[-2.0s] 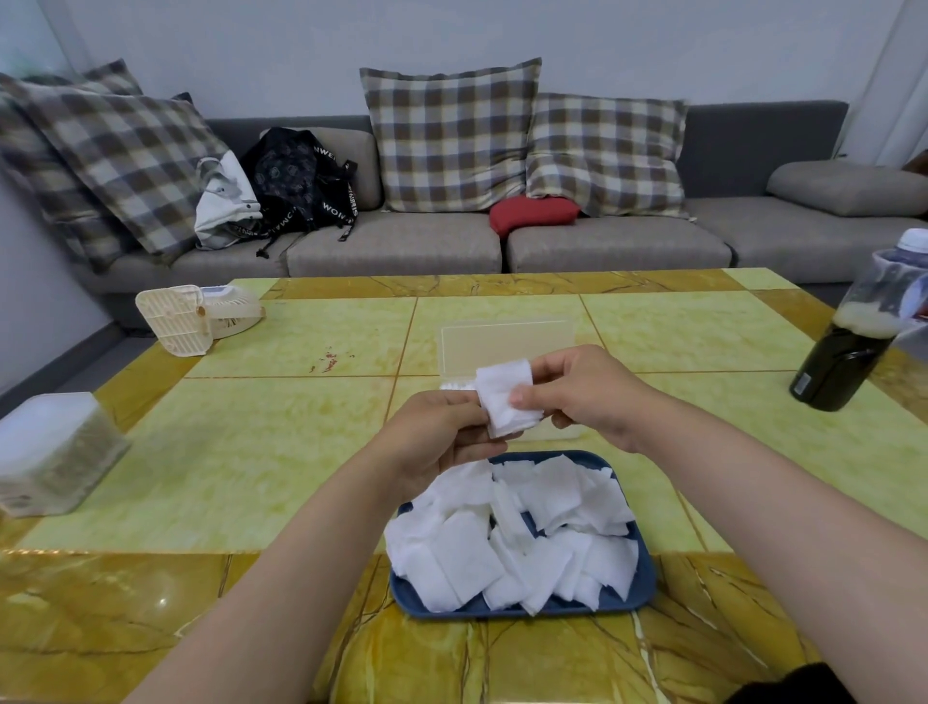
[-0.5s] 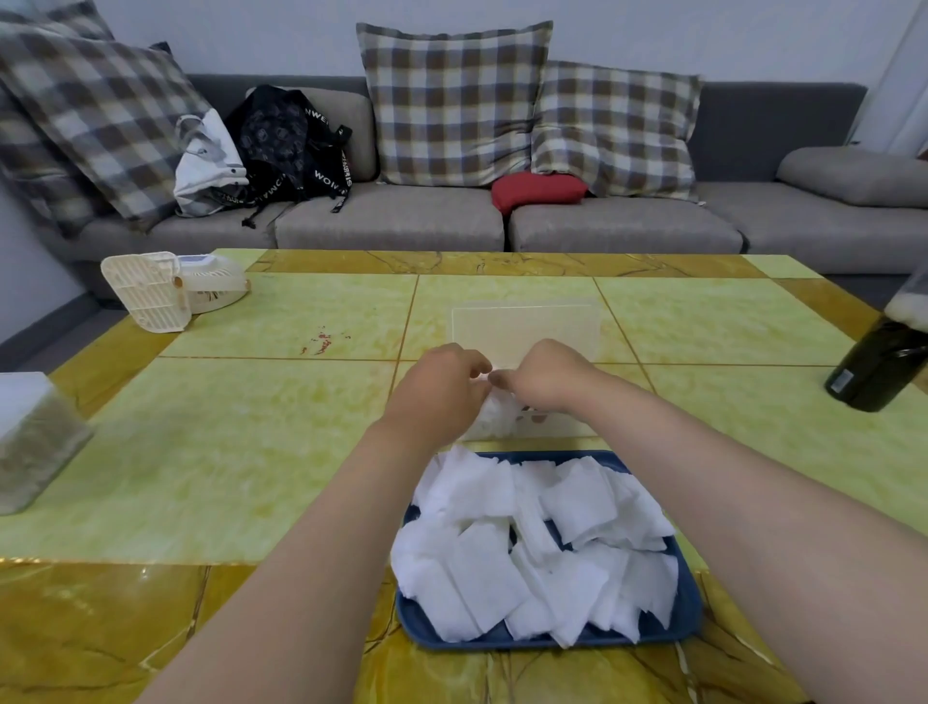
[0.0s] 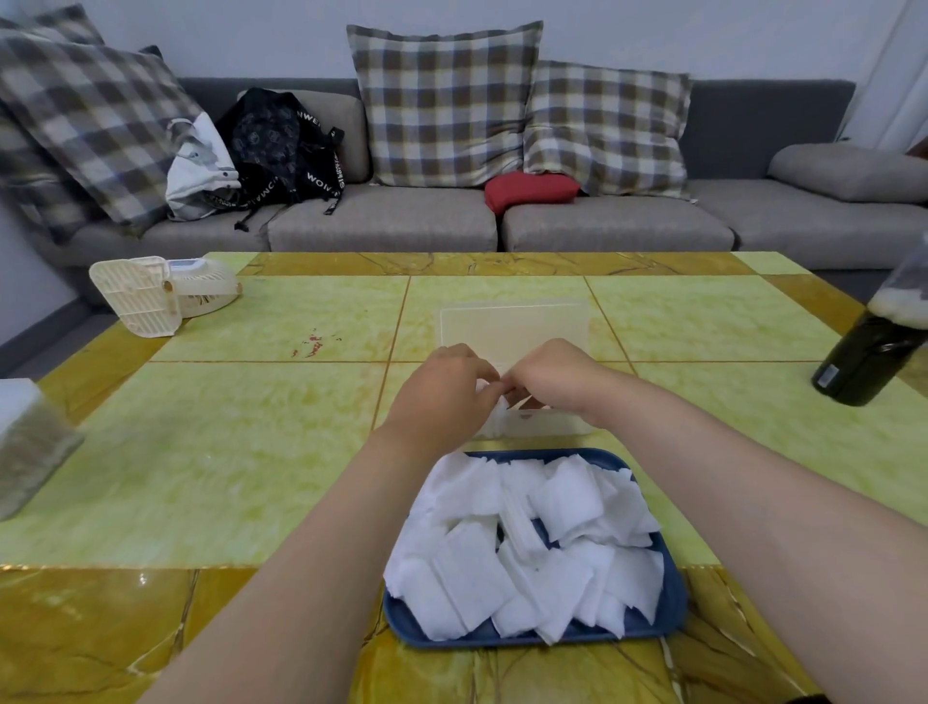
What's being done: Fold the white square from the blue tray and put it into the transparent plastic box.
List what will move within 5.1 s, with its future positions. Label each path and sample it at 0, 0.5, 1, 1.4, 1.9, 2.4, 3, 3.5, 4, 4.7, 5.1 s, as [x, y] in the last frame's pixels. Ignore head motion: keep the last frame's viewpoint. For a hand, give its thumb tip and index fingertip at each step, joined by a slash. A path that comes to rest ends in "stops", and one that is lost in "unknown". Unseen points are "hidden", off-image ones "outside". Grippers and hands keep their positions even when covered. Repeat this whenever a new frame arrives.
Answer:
white cotton square: [467, 489] [467, 489] [488, 459] [501, 422] [471, 414] [471, 410] [505, 398] [504, 377] [529, 375] [498, 401] [500, 418]
white cotton square: [521, 523] [521, 523] [521, 523] [521, 523] [521, 523] [543, 439] [510, 397] [505, 377] [529, 375] [498, 401] [500, 418]
left hand: [496, 375]/[496, 374] [485, 382]/[493, 374] [461, 440]/[490, 438] [491, 431]/[496, 437] [456, 396]/[467, 420] [452, 403]/[461, 414] [489, 376]/[507, 391] [514, 400]/[506, 383] [493, 379]/[499, 375] [477, 370]/[489, 362] [493, 382]/[496, 375]
right hand: [511, 388]/[503, 399] [527, 381]/[506, 399] [496, 456]/[501, 457] [512, 421]/[507, 419] [489, 458]/[539, 474] [561, 432]/[573, 433] [521, 391]/[524, 397] [514, 381]/[512, 379] [540, 381]/[567, 387] [522, 378]/[515, 397] [508, 394]/[499, 401]

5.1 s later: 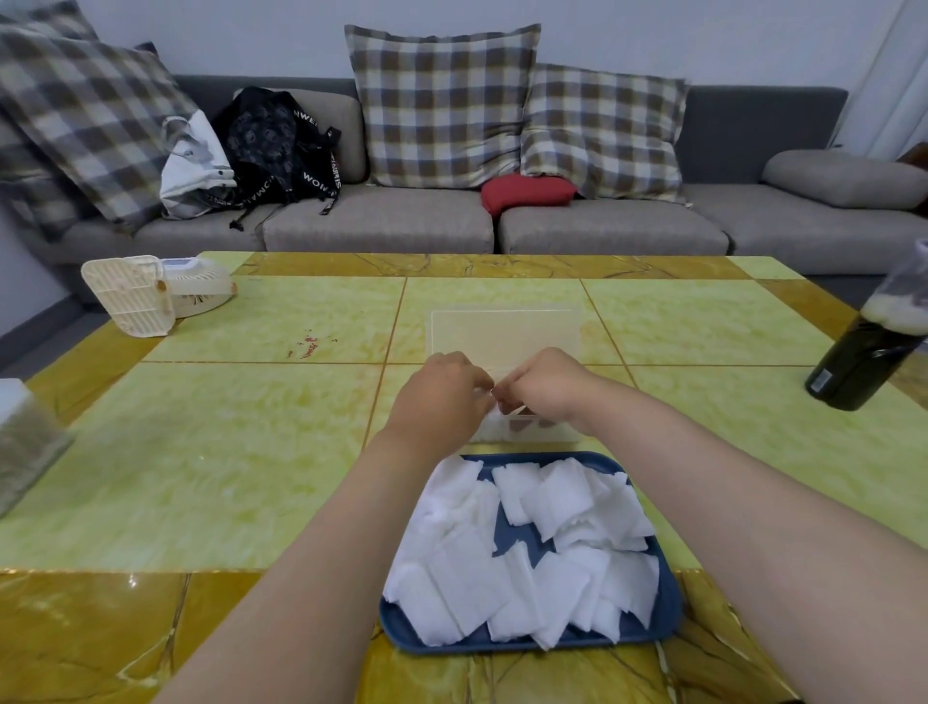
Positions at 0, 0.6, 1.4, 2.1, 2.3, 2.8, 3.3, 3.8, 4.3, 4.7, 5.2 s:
white cotton square: [558, 498] [552, 495] [537, 472] [536, 401] [510, 429] [511, 447] [514, 423] [480, 420] [506, 443] [517, 431] [503, 424]
white cotton square: hidden hidden hidden hidden hidden hidden [556, 493] [553, 472] [543, 446] [529, 430] [509, 428]
left hand: [489, 385]/[492, 378] [523, 414]/[535, 410] [515, 459]/[521, 454] [470, 416]/[481, 427] [495, 429]/[514, 430] [525, 405]/[525, 439] [512, 428]/[510, 425] [473, 407]/[475, 421] [512, 439]/[521, 447] [519, 413]/[529, 423] [502, 433]/[508, 430]
right hand: [505, 397]/[495, 404] [578, 470]/[535, 469] [555, 471]/[548, 465] [568, 409]/[562, 418] [538, 442]/[544, 448] [542, 455]/[547, 458] [527, 435]/[530, 434] [554, 456]/[549, 468] [527, 428]/[513, 410] [520, 413]/[525, 405] [518, 413]/[532, 391]

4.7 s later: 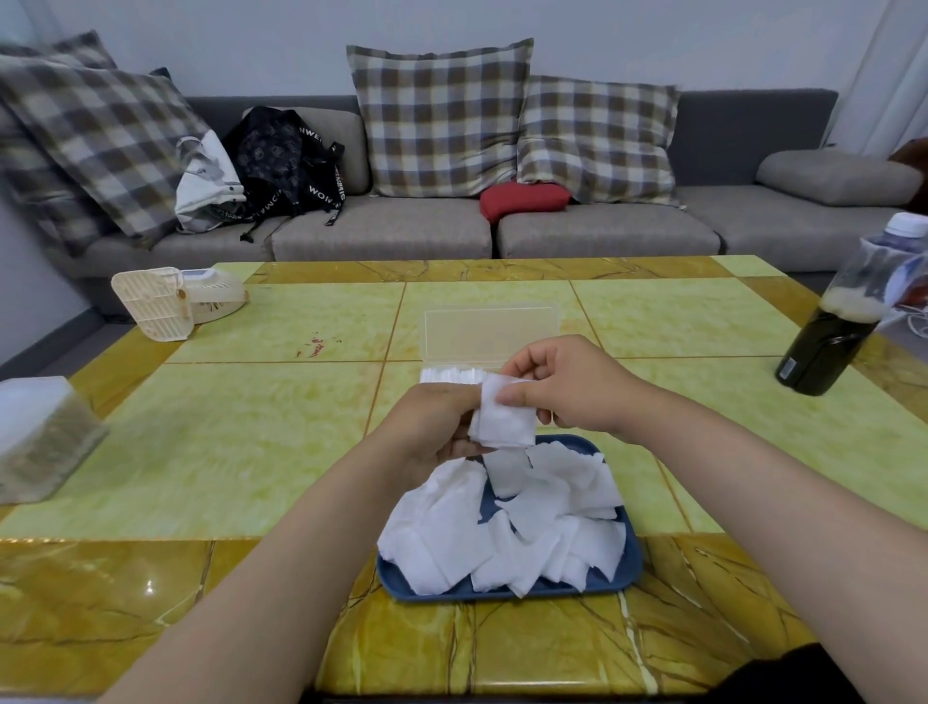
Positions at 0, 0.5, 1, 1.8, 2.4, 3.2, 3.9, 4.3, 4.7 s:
white cotton square: [500, 415] [490, 410] [463, 402] [496, 403] [484, 412] [504, 425] [451, 404] [458, 402] [461, 402]
white cotton square: [534, 507] [534, 507] [523, 518] [498, 401] [484, 412] hidden hidden hidden hidden
white cotton square: hidden hidden hidden [547, 495] [547, 495] [511, 422] hidden hidden hidden
white cotton square: [508, 472] [508, 472] [508, 472] [508, 472] [508, 472] [508, 472] [509, 479] [508, 488] [505, 404]
left hand: [498, 396]/[508, 406] [484, 415]/[491, 413] [452, 395]/[463, 397] [479, 391]/[493, 395] [476, 409]/[476, 416] [501, 405]/[506, 417] [435, 411]/[451, 403] [444, 398]/[452, 403] [449, 398]/[454, 403]
right hand: [499, 395]/[503, 389] [498, 396]/[510, 378] [522, 523]/[498, 516] [508, 391]/[512, 386] [510, 436]/[523, 423] [504, 396]/[508, 397] [510, 450]/[494, 449] [507, 472]/[507, 463] [516, 398]/[509, 394]

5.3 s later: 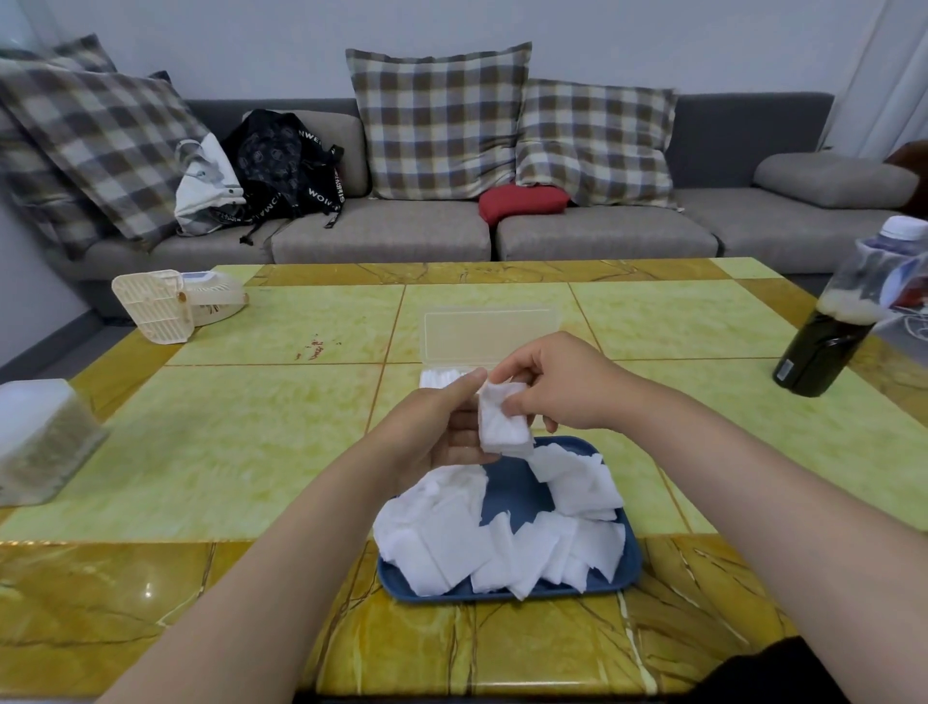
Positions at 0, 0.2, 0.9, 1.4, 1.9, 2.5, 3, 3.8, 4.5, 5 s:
white cotton square: [503, 418] [494, 411] [516, 355] [500, 391] [492, 405] hidden hidden hidden hidden hidden
white cotton square: [503, 415] [494, 411] [516, 355] [499, 390] hidden hidden hidden hidden hidden hidden
white cotton square: [554, 464] [554, 464] [554, 464] [554, 464] [554, 464] [549, 465] [546, 439] [501, 402] [508, 409] [511, 414]
left hand: [491, 383]/[508, 407] [486, 402]/[494, 411] [471, 356]/[479, 354] [474, 379]/[480, 371] [479, 368]/[483, 363] [505, 394]/[521, 389] [539, 446]/[542, 412] [495, 407]/[499, 401] [490, 389]/[504, 398] [492, 393]/[508, 405]
right hand: [505, 405]/[493, 381] [496, 383]/[513, 359] [528, 359]/[545, 367] [502, 387]/[527, 382] [509, 388]/[501, 386] [531, 461]/[529, 442] [548, 419]/[545, 439] [508, 388]/[513, 394] [507, 388]/[496, 379] [513, 388]/[512, 387]

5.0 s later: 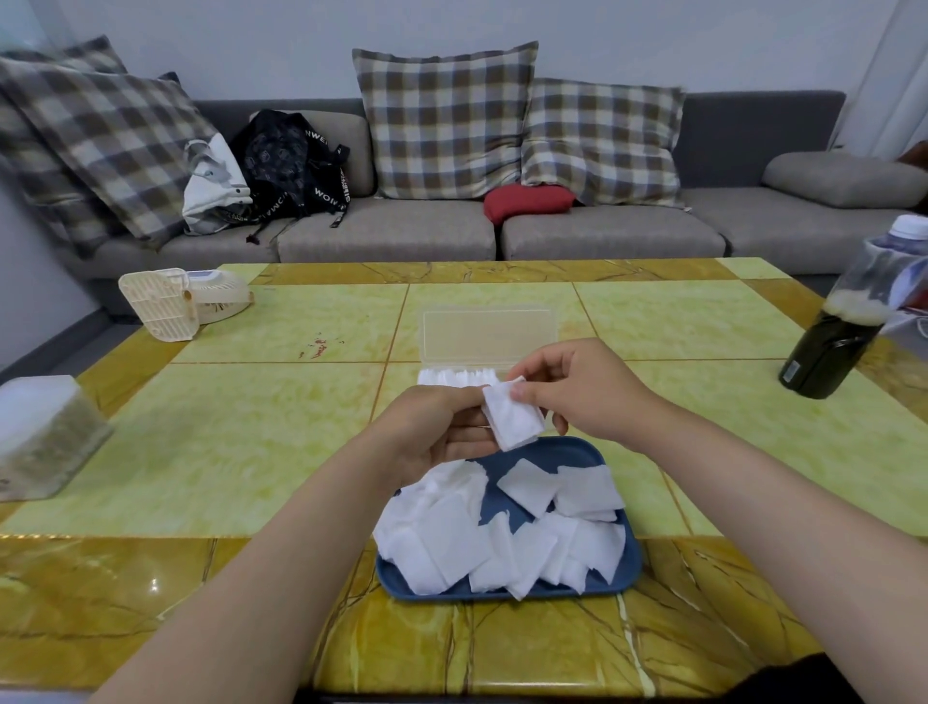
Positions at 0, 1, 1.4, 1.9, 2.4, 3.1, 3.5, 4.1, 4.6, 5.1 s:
white cotton square: [512, 414] [470, 402] [509, 405] [508, 415] [500, 423] [514, 409] [513, 405] [534, 341] [532, 390] [506, 407]
white cotton square: [528, 486] [521, 435] [512, 401] [510, 415] [504, 423] hidden hidden hidden hidden hidden
white cotton square: [587, 489] [587, 489] [587, 489] [587, 489] [592, 498] [516, 404] [513, 405] [535, 341] [530, 388] hidden
left hand: [492, 392]/[508, 404] [457, 406]/[460, 409] [498, 396]/[513, 399] [505, 410]/[507, 414] [494, 421]/[496, 424] [501, 407]/[513, 404] [494, 378]/[510, 394] [488, 347]/[495, 342] [478, 378]/[487, 375] [501, 373]/[501, 367]
right hand: [514, 387]/[512, 386] [525, 425]/[527, 429] [507, 394]/[524, 395] [512, 397]/[539, 405] [580, 507]/[553, 483] [512, 400]/[518, 395] [502, 395]/[517, 389] [540, 343]/[541, 344] [548, 378]/[544, 374] [526, 397]/[530, 395]

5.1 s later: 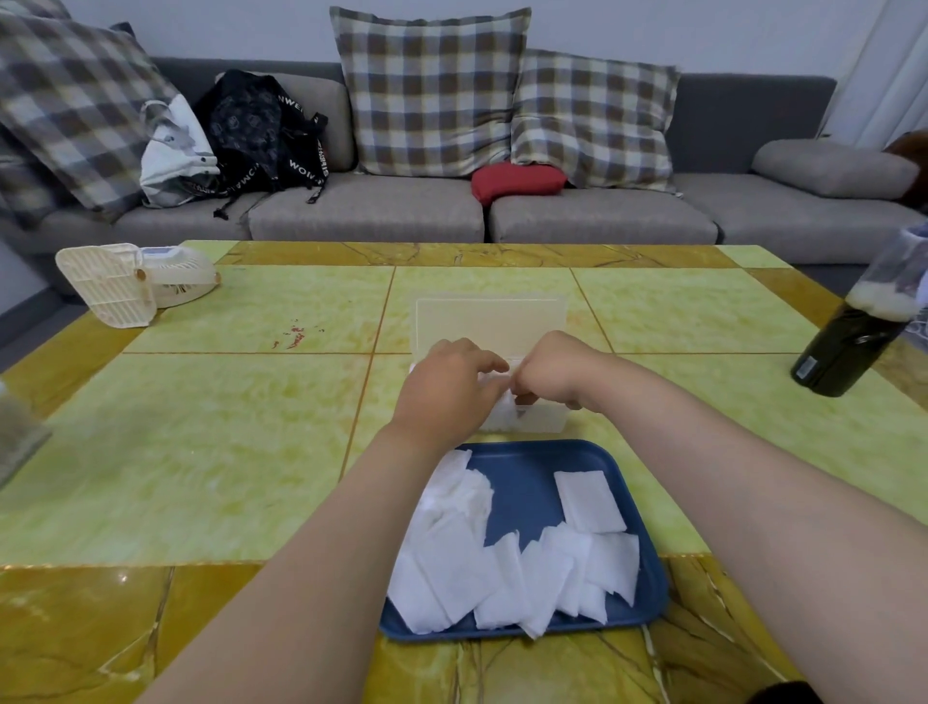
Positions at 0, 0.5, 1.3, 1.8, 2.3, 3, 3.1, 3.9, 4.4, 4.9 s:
white cotton square: [587, 501] [587, 501] [565, 457] [522, 436] [524, 424] [548, 426] [550, 422] [507, 414] [536, 415] [546, 418]
white cotton square: [612, 565] [612, 565] [612, 565] [615, 557] [609, 500] [563, 427] [561, 425] [515, 419] hidden hidden
white cotton square: hidden hidden hidden hidden [543, 563] [543, 563] [543, 563] [542, 552] [547, 411] [551, 419]
left hand: [505, 370]/[503, 362] [528, 381]/[532, 374] [561, 471]/[567, 434] [513, 436]/[495, 444] [514, 420]/[517, 418] [527, 421]/[547, 430] [532, 399]/[547, 418] [494, 402]/[499, 416] [541, 409]/[549, 407] [551, 397]/[548, 412]
right hand: [531, 396]/[537, 394] [557, 408]/[548, 421] [562, 455]/[562, 444] [588, 534]/[569, 504] [585, 492]/[593, 483] [543, 425]/[536, 392] [538, 420]/[536, 386] [545, 504]/[561, 501] [555, 393]/[556, 390] [543, 391]/[548, 388]

